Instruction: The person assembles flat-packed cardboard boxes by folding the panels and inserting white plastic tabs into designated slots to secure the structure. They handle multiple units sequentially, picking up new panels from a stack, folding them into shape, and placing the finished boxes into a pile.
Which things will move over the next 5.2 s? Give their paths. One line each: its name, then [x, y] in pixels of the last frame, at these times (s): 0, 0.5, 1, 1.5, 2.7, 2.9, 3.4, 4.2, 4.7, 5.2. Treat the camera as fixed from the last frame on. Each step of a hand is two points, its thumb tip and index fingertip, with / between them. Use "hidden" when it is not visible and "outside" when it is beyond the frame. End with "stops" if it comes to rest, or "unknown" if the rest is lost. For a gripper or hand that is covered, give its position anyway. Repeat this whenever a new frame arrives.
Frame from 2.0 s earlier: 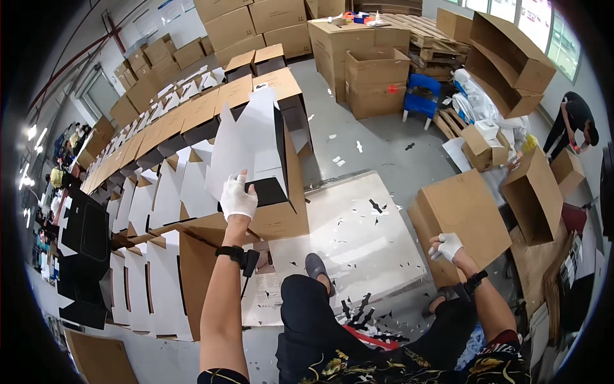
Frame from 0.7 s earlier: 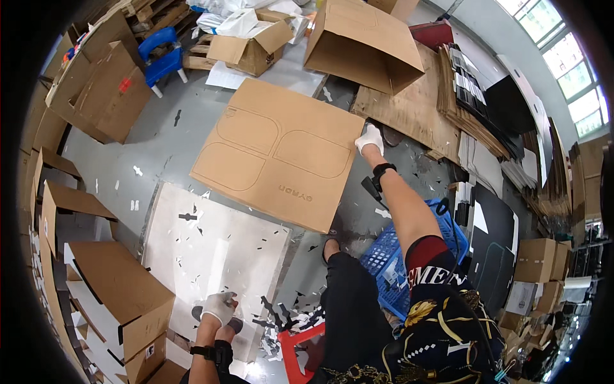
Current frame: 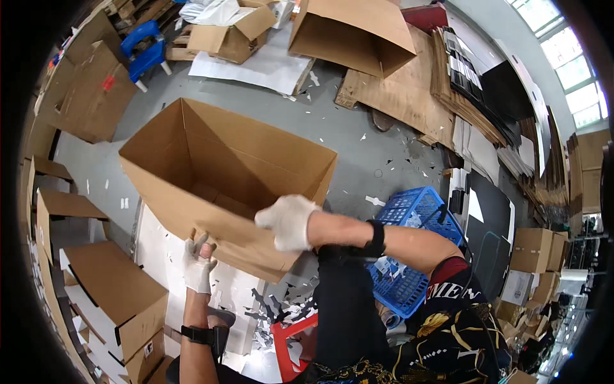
open brown cardboard box: [228, 187] [206, 242] [138, 236] [114, 239] [109, 241] stops
black and white folding box: [489, 235] hidden hidden hidden [486, 265] [503, 269] [543, 225] [206, 242] [238, 284] [234, 295]
left hand: [206, 245]/[195, 232] [196, 291]/[198, 288] [106, 298]/[108, 296] [121, 297]/[122, 300] [207, 315]/[206, 314] [203, 312]/[204, 312] [225, 325]/[227, 317] [122, 297]/[135, 272] [178, 289]/[185, 287] [159, 239]/[161, 234]
right hand: [282, 237]/[275, 228] [248, 230]/[252, 219] [154, 231]/[158, 222] [164, 243]/[164, 238] [434, 299]/[430, 302] [472, 295]/[470, 298] [581, 226]/[576, 220] [339, 276]/[351, 281] [337, 307]/[335, 304] [336, 359]/[320, 350]

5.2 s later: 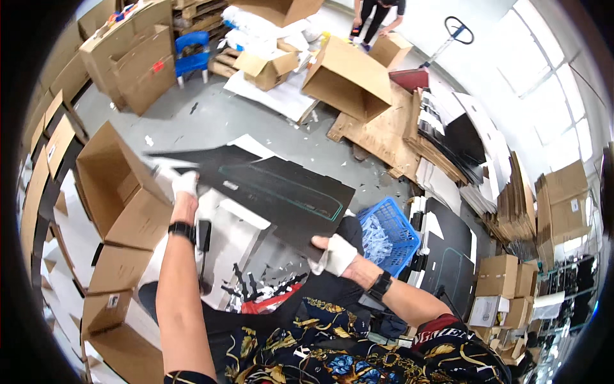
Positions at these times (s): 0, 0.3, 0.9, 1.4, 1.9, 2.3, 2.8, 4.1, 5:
black and white folding box: [264, 192] [235, 172] [251, 157] [243, 158] [233, 136] [221, 168] [218, 170] [274, 107] [277, 205]
left hand: [203, 170]/[205, 168] [195, 100]/[197, 106] [237, 111]/[218, 102] [238, 129]/[221, 110] [140, 139]/[144, 116] [153, 117]/[159, 103] [188, 72]/[188, 61] [176, 268]/[176, 262] [216, 191]/[213, 190]
right hand: [322, 248]/[310, 243] [313, 211]/[320, 218] [272, 131]/[272, 136] [265, 139]/[265, 144] [348, 82]/[349, 86] [340, 84]/[333, 88] [302, 217]/[298, 220] [259, 93]/[255, 68] [296, 238]/[296, 223]

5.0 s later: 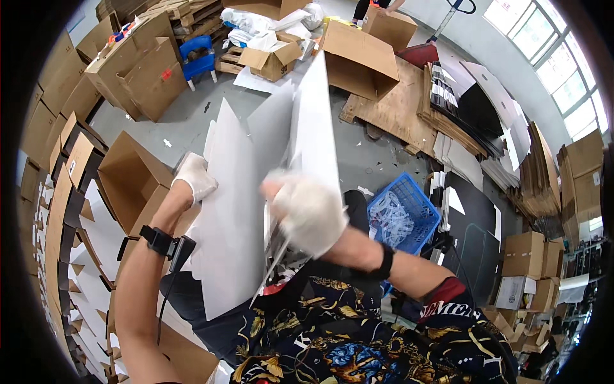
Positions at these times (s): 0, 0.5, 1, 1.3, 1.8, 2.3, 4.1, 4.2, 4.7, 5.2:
black and white folding box: [264, 182] [237, 197] [227, 189] [215, 197] [220, 186] [215, 182] [239, 186] [238, 187] [225, 200] [230, 197]
left hand: [212, 180]/[210, 180] [205, 176]/[202, 182] [148, 179]/[148, 176] [146, 181]/[147, 182] [148, 175]/[152, 178] [168, 173]/[171, 175] [185, 174]/[166, 180] [187, 173]/[167, 180] [150, 173]/[148, 167] [177, 176]/[169, 171]
right hand: [275, 207]/[271, 192] [259, 149]/[271, 133] [320, 187]/[314, 180] [284, 205]/[283, 195] [302, 179]/[297, 168] [271, 159]/[251, 144] [255, 234]/[247, 212] [245, 240]/[237, 216] [247, 231]/[236, 217] [239, 241]/[241, 225]

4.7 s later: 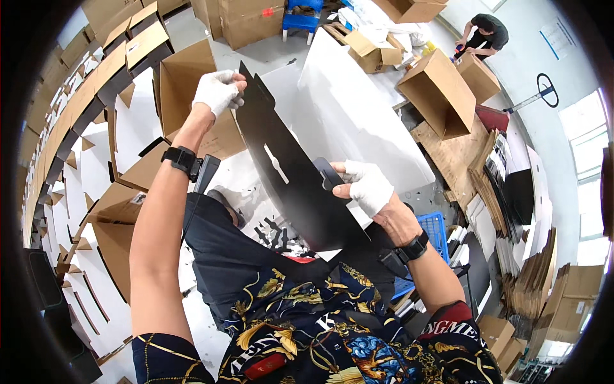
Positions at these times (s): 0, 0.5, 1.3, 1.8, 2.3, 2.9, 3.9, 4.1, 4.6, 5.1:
black and white folding box: [321, 154] [324, 153] [316, 151] [325, 158] [322, 154] [327, 154] [289, 151] [283, 157] [278, 141] [274, 172]
left hand: [249, 85]/[247, 79] [272, 105]/[264, 95] [283, 107]/[274, 85] [246, 108]/[244, 76] [259, 121]/[265, 115] [208, 103]/[209, 98] [244, 75]/[242, 66] [239, 92]/[236, 89] [265, 150]/[261, 137] [259, 134]/[255, 126]
right hand: [334, 193]/[326, 175] [319, 198]/[325, 184] [287, 96]/[281, 84] [288, 124]/[295, 95] [388, 134]/[404, 103] [405, 158]/[405, 156] [324, 207]/[322, 206] [322, 209]/[321, 212] [297, 209]/[298, 210] [298, 237]/[297, 235]

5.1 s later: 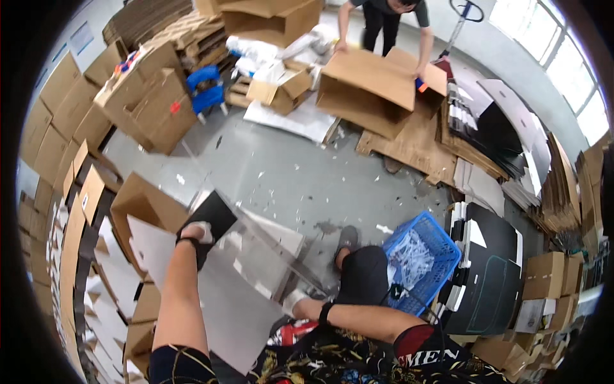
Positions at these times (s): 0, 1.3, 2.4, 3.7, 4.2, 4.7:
black and white folding box: [230, 278] [221, 252] [229, 254] [222, 288] stops
flat white plastic tab: hidden hidden [376, 280] [275, 304] [244, 311] [248, 306]
translucent plastic handle strap: hidden hidden hidden [311, 305] [286, 309] [281, 309]
left hand: [196, 257]/[190, 250] [238, 326]/[234, 329] [273, 334]/[273, 335] [266, 305]/[260, 294] [234, 294]/[236, 289] [233, 295]/[239, 274]
right hand: [285, 319]/[284, 318] [390, 282]/[389, 282] [380, 278]/[379, 279] [300, 318]/[300, 308] [270, 325]/[268, 317] [272, 318]/[273, 323]

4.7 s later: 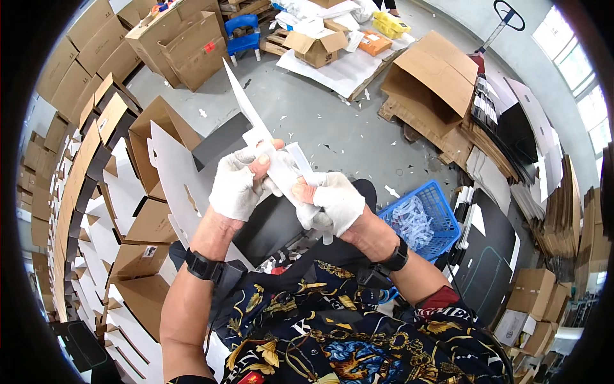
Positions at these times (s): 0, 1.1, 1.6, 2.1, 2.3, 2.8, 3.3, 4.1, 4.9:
black and white folding box: [240, 192] [240, 192] [245, 176] [238, 179] [239, 184] [230, 186] [227, 189] [227, 185] [241, 177]
flat white plastic tab: [278, 173] [249, 152] [261, 137] [258, 141] hidden hidden hidden hidden [261, 141]
translucent plastic handle strap: [309, 182] [328, 112] [285, 123] [265, 130] [268, 132] [264, 126] [259, 129] [255, 129] hidden
left hand: [270, 156]/[279, 146] [245, 148]/[248, 138] [263, 141]/[266, 137] [267, 135]/[265, 131] [264, 134]/[264, 132] [255, 136]/[257, 134] [254, 136]/[257, 134] [254, 131]/[257, 128] [257, 137]/[259, 128]
right hand: [298, 187]/[294, 198] [328, 125]/[321, 119] [282, 132]/[276, 123] [269, 135]/[266, 131] [269, 138]/[264, 132] [269, 138]/[256, 131] [266, 139]/[253, 133] [262, 134]/[257, 132] [263, 133]/[263, 130]

